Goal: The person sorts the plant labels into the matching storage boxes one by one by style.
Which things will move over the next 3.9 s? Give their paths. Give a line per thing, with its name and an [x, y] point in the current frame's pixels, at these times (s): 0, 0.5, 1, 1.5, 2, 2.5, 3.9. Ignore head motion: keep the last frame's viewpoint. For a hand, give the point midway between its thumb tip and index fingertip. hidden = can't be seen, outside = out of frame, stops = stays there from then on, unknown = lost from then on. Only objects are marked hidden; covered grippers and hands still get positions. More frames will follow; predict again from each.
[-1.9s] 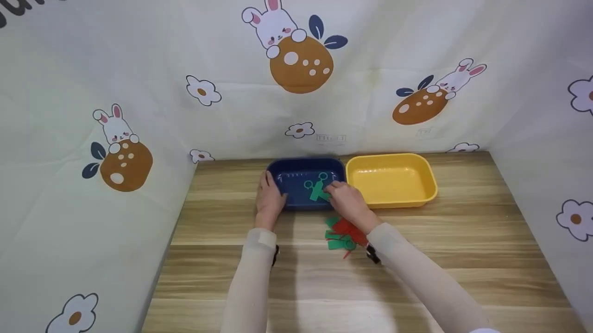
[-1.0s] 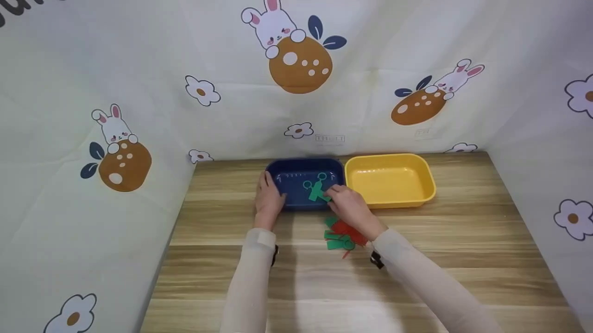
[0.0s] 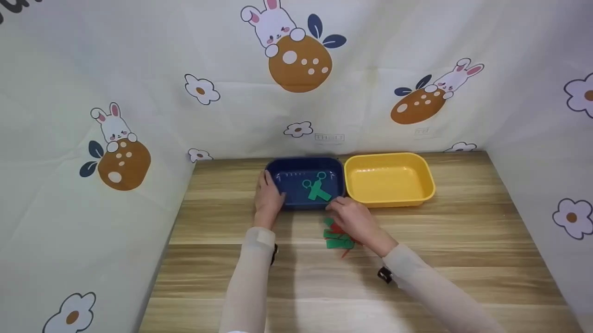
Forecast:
right hand: [325, 216] [330, 223] [330, 233] [327, 242] stops

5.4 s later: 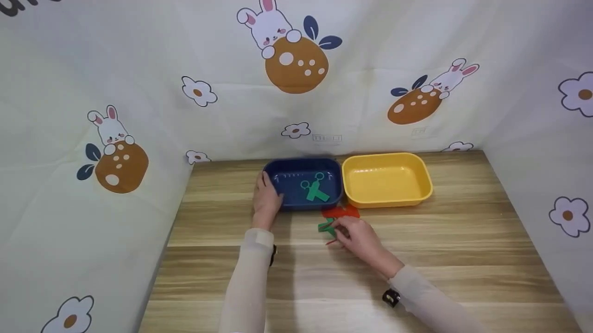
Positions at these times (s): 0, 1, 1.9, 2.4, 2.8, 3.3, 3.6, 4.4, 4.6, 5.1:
green plant label with ring: [332, 230] [338, 230] [337, 217] [336, 206] [334, 195] [331, 187] [329, 189] [323, 196] [322, 197] [316, 200]
right hand: [330, 233] [335, 222] [337, 208] [337, 199] [338, 189] [336, 185] [334, 187] [326, 195] stops

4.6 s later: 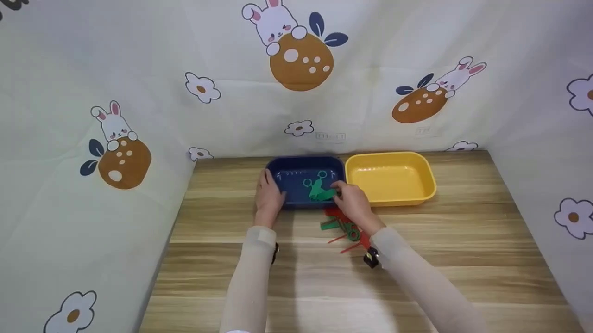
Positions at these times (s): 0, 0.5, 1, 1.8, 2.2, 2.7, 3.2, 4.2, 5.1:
right hand: [328, 195] [328, 197] [329, 203] [336, 224] [341, 230] [346, 235] stops

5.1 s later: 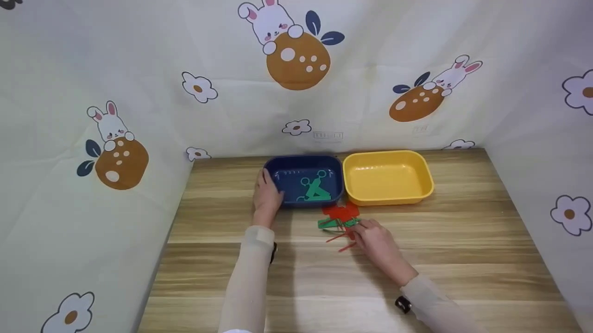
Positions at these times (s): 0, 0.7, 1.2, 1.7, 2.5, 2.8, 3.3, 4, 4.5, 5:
green plant label with ring: [336, 232] [334, 236] [332, 236] [331, 237] [330, 231] [330, 229] [331, 221] [330, 208] [327, 197] [323, 189]
right hand: [349, 234] [347, 237] [346, 238] [346, 239] [345, 236] [346, 234] [345, 228] [343, 215] [339, 201] [334, 192]

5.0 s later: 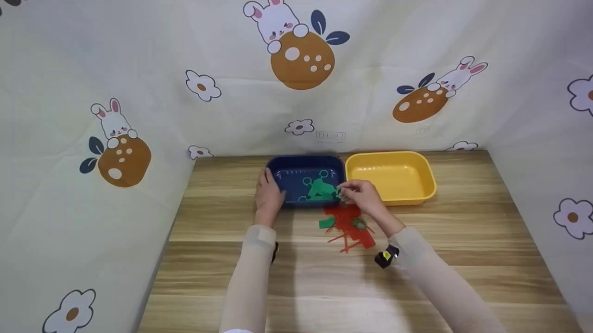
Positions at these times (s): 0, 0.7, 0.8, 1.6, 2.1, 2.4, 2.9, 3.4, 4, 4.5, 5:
right hand: [336, 192] [331, 191] [330, 191] [327, 193] [327, 194] [328, 192] [331, 185] [335, 180] [334, 181] [342, 177] [364, 171]

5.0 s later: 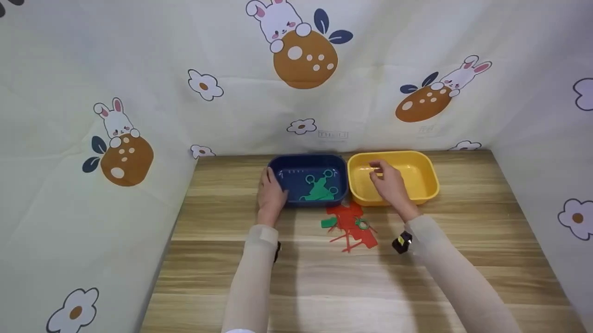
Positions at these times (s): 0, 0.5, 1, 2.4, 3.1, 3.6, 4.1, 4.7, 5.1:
left hand: [274, 181] [274, 180] [274, 180] [273, 177] [295, 175] [319, 186] [337, 209] [342, 226] [341, 231]
right hand: [366, 170] [398, 170] [423, 173] unknown

